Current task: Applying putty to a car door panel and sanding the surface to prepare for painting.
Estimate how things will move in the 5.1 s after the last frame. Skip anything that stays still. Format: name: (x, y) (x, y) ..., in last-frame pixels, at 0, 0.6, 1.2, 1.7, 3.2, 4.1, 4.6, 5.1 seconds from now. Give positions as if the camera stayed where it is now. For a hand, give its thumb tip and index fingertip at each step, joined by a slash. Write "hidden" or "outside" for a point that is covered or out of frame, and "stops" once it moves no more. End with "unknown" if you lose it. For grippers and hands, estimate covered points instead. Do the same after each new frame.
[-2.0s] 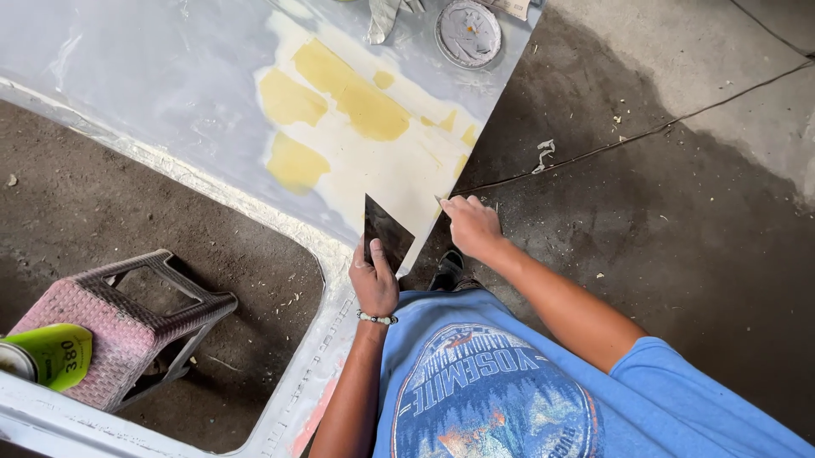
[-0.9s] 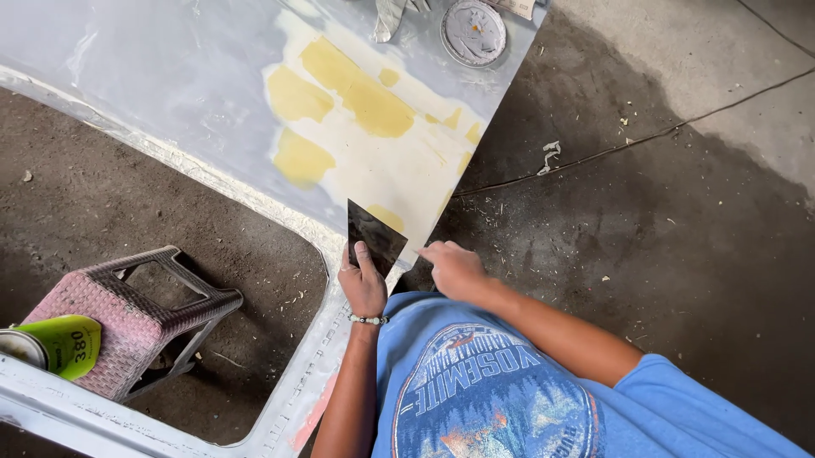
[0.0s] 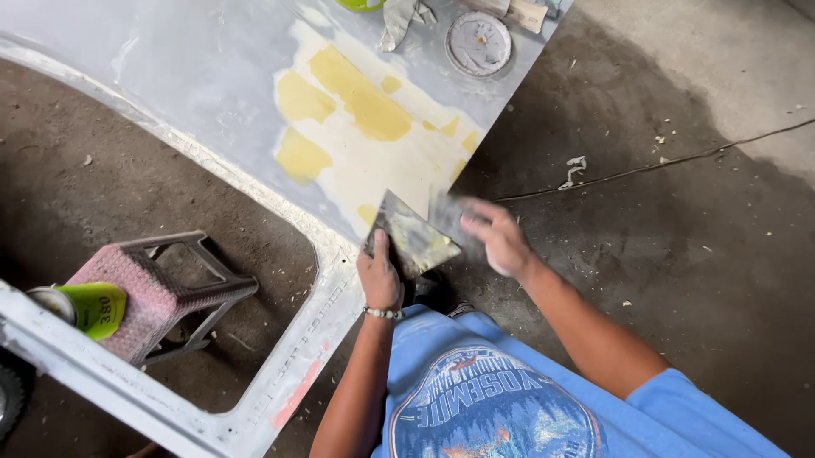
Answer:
putty-smeared metal scraper blade: (411, 237) (401, 225) (359, 272) (346, 296) (348, 298) (346, 281) (349, 289) (352, 294)
gray metal scraper blade: (456, 223) (472, 261) (408, 297) (420, 249) (397, 273) (394, 301) (397, 287) (433, 227)
left hand: (379, 233)/(387, 225) (369, 208)/(385, 200) (345, 284)/(353, 268) (335, 305)/(338, 290) (339, 296)/(341, 291) (328, 278)/(330, 277) (346, 296)/(343, 277) (346, 303)/(348, 289)
right hand: (471, 217)/(459, 198) (472, 244)/(477, 243) (413, 295)/(417, 276) (428, 254)/(422, 241) (405, 286)/(394, 269) (392, 295)/(390, 275) (397, 275)/(401, 257) (438, 237)/(432, 221)

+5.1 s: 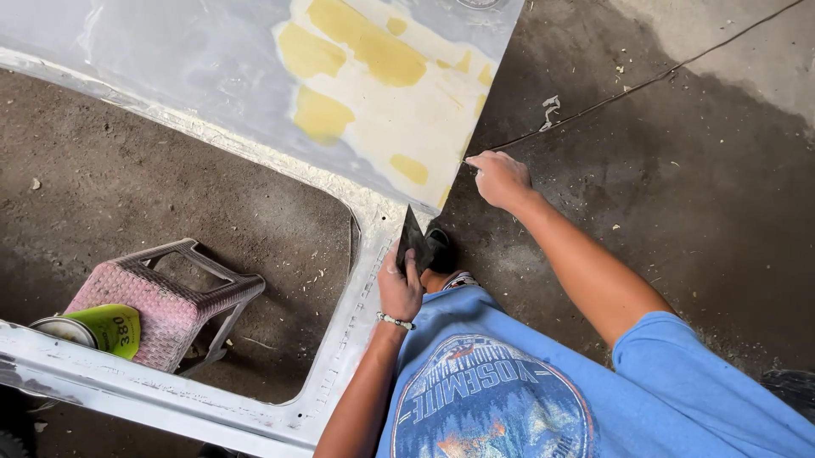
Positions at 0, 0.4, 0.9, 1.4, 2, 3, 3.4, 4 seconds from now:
putty-smeared metal scraper blade: (414, 242) (414, 241) (413, 237) (409, 240) (405, 227) (417, 232) (416, 232) (399, 202)
gray metal scraper blade: (472, 164) (462, 166) (453, 185) (460, 169) (456, 240) (464, 158) (454, 175) (473, 242)
left hand: (410, 252)/(408, 239) (408, 244)/(405, 234) (406, 240)/(406, 231) (401, 242)/(401, 235) (384, 230)/(389, 235) (412, 241)/(409, 228) (412, 239)/(406, 227) (380, 202)/(380, 202)
right hand: (481, 172)/(470, 159) (478, 180)/(463, 161) (466, 199)/(452, 181) (473, 185)/(458, 165) (453, 233)/(439, 216) (478, 171)/(464, 156) (468, 191)/(457, 172) (475, 237)/(465, 225)

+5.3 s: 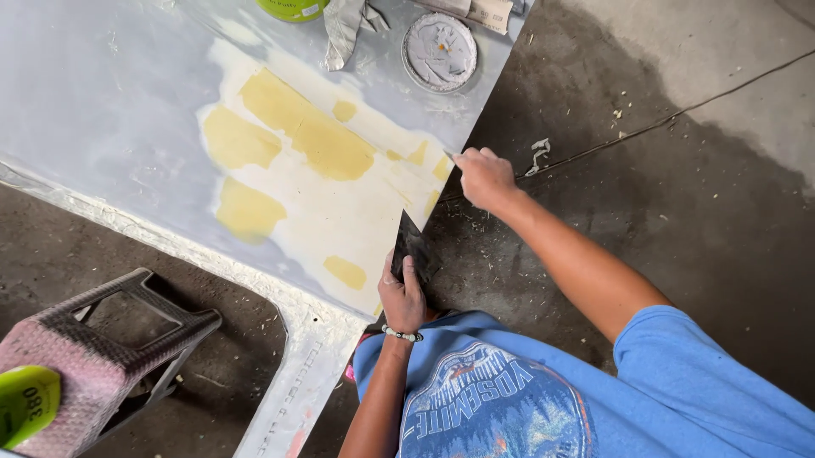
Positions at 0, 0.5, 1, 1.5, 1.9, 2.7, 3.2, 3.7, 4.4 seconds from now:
putty-smeared metal scraper blade: (409, 248) (403, 254) (394, 255) (392, 258) (386, 260) (372, 277) (366, 281) (358, 287) (335, 296)
gray metal scraper blade: (455, 160) (446, 191) (441, 190) (445, 193) (445, 200) (431, 214) (433, 212) (427, 218) (381, 288)
left hand: (407, 258)/(404, 246) (396, 262)/(395, 251) (388, 263)/(384, 251) (387, 266)/(383, 255) (381, 267)/(379, 257) (364, 284)/(367, 274) (358, 287)/(361, 275) (347, 291)/(349, 282) (324, 301)/(328, 290)
right hand: (468, 171)/(455, 158) (460, 200)/(451, 185) (459, 203)/(444, 188) (464, 201)/(449, 187) (467, 207)/(449, 194) (440, 227)/(435, 214) (446, 226)/(431, 210) (440, 236)/(429, 219) (391, 302)/(383, 281)

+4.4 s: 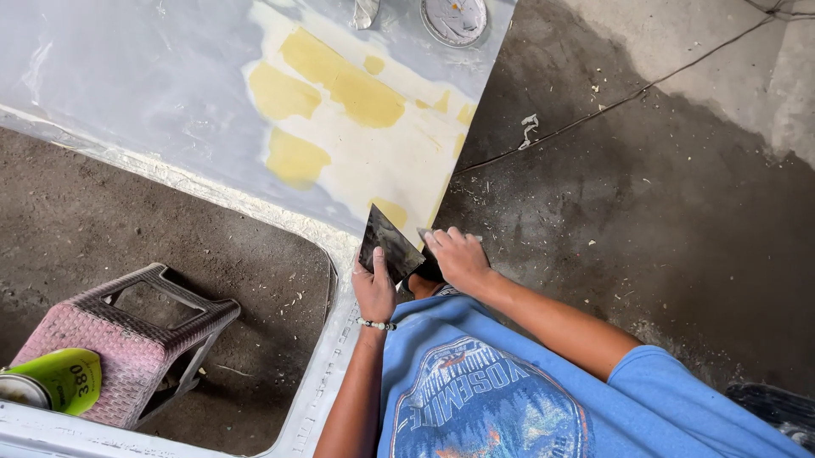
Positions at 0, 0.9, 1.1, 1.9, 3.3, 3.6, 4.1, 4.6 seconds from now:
putty-smeared metal scraper blade: (387, 246) (375, 259) (373, 246) (473, 214) (537, 79) (504, 80) (518, 79) (472, 142)
gray metal scraper blade: (427, 239) (442, 255) (432, 282) (572, 199) (541, 121) (529, 101) (511, 85) (532, 98)
left hand: (378, 249)/(378, 241) (356, 259)/(362, 273) (353, 247)/(357, 259) (453, 203)/(454, 204) (540, 94)/(523, 81) (511, 85)/(496, 83) (531, 85)/(509, 73) (462, 153)/(445, 152)
right hand: (439, 252)/(428, 233) (444, 252)/(432, 236) (432, 275)/(425, 259) (601, 164)/(580, 169) (552, 103)/(537, 96) (536, 82)/(518, 77) (507, 72)/(487, 70) (530, 86)/(509, 95)

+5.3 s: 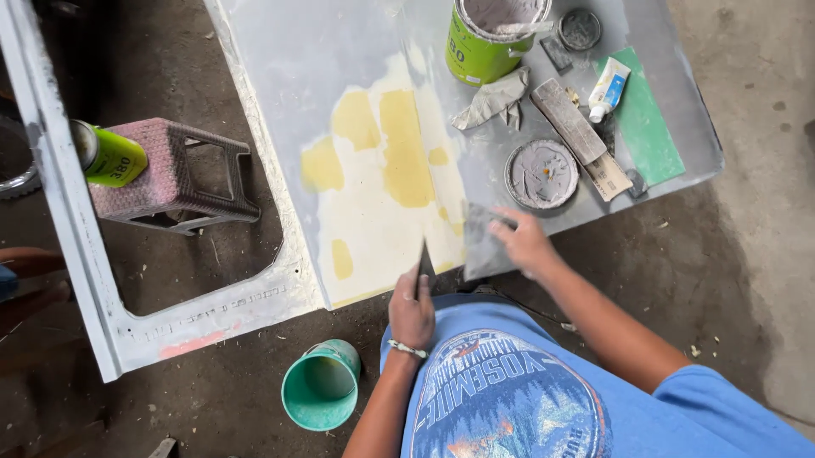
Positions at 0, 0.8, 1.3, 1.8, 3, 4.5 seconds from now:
putty-smeared metal scraper blade: (424, 267) (367, 267) (379, 242) (404, 245) (402, 260) (358, 228)
gray metal scraper blade: (485, 242) (462, 216) (436, 276) (438, 254) (465, 206) (459, 213)
left hand: (424, 276)/(423, 262) (353, 265)/(363, 266) (358, 238)/(371, 233) (403, 260)/(404, 243) (389, 264)/(391, 260) (340, 220)/(353, 238)
right hand: (491, 225)/(490, 210) (459, 204)/(459, 202) (437, 273)/(434, 263) (445, 241)/(438, 229) (466, 206)/(462, 200) (461, 226)/(463, 213)

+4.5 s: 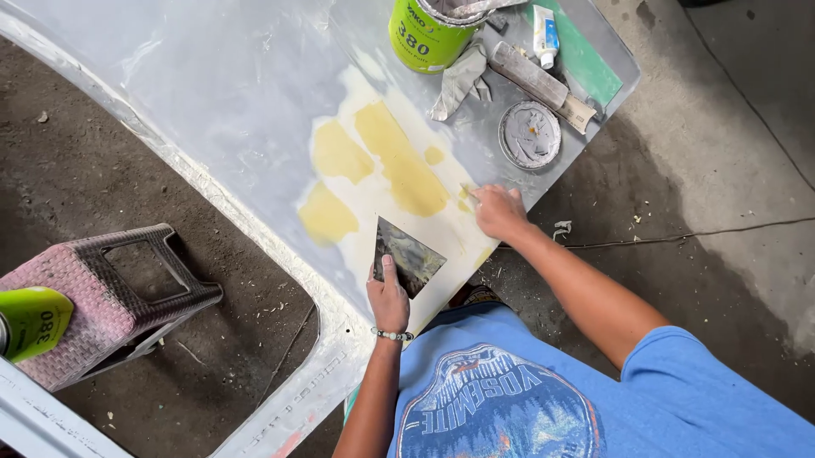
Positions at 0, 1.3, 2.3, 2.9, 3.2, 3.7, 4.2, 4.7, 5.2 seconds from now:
putty-smeared metal scraper blade: (404, 256) (404, 257) (407, 257) (406, 256) (409, 250) (405, 250) (489, 322) (504, 346) (499, 353)
gray metal scraper blade: (471, 195) (467, 200) (468, 193) (459, 197) (452, 186) (494, 255) (476, 147) (335, 150) (374, 230)
left hand: (385, 257)/(399, 267) (386, 258)/(400, 266) (388, 257)/(403, 267) (388, 256)/(401, 266) (391, 253)/(404, 262) (387, 276)/(385, 266) (464, 347)/(457, 323) (490, 375)/(486, 350) (487, 382)/(479, 360)
right hand: (481, 206)/(472, 193) (473, 209)/(463, 196) (479, 202)/(462, 188) (468, 203)/(450, 188) (463, 190)/(442, 179) (495, 242)/(471, 232) (478, 122)/(468, 111) (348, 148)/(330, 152) (385, 222)/(368, 229)

